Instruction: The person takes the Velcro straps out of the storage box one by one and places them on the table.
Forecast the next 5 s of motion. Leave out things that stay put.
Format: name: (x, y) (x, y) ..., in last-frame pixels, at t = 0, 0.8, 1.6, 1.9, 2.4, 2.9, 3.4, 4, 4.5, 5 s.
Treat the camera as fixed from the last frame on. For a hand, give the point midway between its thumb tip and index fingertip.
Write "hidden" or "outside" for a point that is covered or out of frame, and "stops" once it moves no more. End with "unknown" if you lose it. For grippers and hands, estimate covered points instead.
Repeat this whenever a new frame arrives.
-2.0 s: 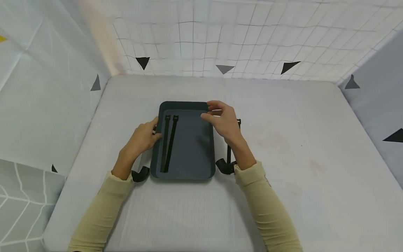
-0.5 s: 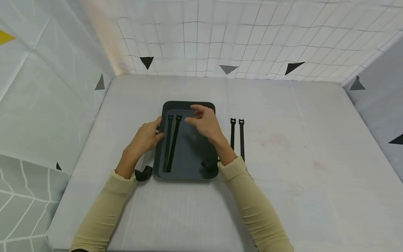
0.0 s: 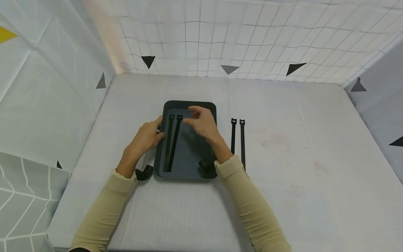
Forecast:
right hand: (190, 113) (186, 115) (184, 115) (183, 115) (183, 116) (183, 117) (185, 117) (181, 115) (182, 114) (186, 112)

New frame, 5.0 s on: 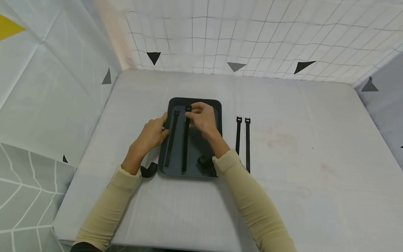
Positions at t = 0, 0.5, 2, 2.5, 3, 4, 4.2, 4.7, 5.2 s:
black Velcro strap: (186, 139) (188, 139) (196, 139) (200, 139) (205, 139) (222, 142) (226, 143) (232, 144) (240, 145)
right hand: (191, 110) (194, 109) (202, 107) (206, 107) (211, 107) (227, 109) (231, 110) (237, 112) (245, 114)

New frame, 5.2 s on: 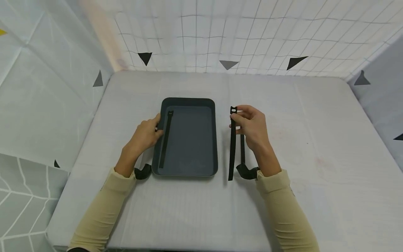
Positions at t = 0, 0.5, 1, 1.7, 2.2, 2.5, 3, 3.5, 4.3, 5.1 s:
black Velcro strap: (233, 143) (243, 145) (251, 145) stops
right hand: (237, 112) (248, 114) (256, 115) (260, 120) (260, 121) (260, 122) (262, 123) (262, 120) (245, 104) (222, 101)

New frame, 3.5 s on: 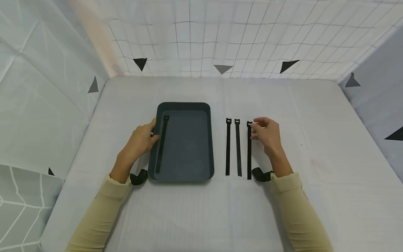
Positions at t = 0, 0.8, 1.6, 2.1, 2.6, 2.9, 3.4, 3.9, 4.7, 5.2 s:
right hand: (257, 122) (239, 107) (216, 104) (208, 107) (202, 109) (199, 109) (197, 109) (194, 109) (189, 111) (185, 113)

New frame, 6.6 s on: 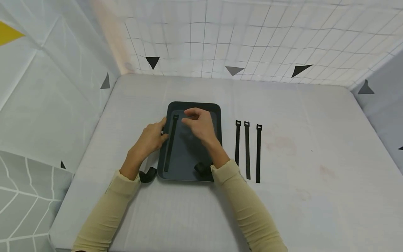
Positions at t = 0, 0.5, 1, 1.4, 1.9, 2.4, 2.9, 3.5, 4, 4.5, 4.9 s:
black Velcro strap: (171, 143) (171, 143) (171, 143) (171, 143) (171, 143) (171, 143) (171, 143) (171, 144) (174, 143) (176, 142) (180, 141)
right hand: (187, 116) (186, 115) (183, 114) (183, 115) (181, 115) (179, 117) (179, 120) (181, 119) (181, 117) (184, 113) (187, 110)

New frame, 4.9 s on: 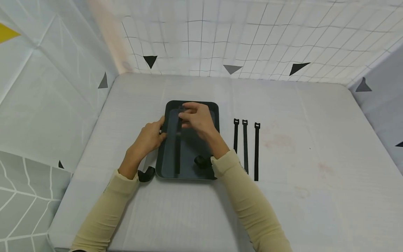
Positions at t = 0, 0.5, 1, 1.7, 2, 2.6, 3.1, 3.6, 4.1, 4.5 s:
black Velcro strap: (178, 140) (185, 141) (191, 141) (201, 142) (206, 143) (217, 144) (226, 145) (241, 146) (251, 149) (259, 150)
right hand: (185, 109) (188, 108) (195, 107) (205, 109) (210, 110) (220, 112) (230, 112) (245, 113) (254, 117) (261, 118)

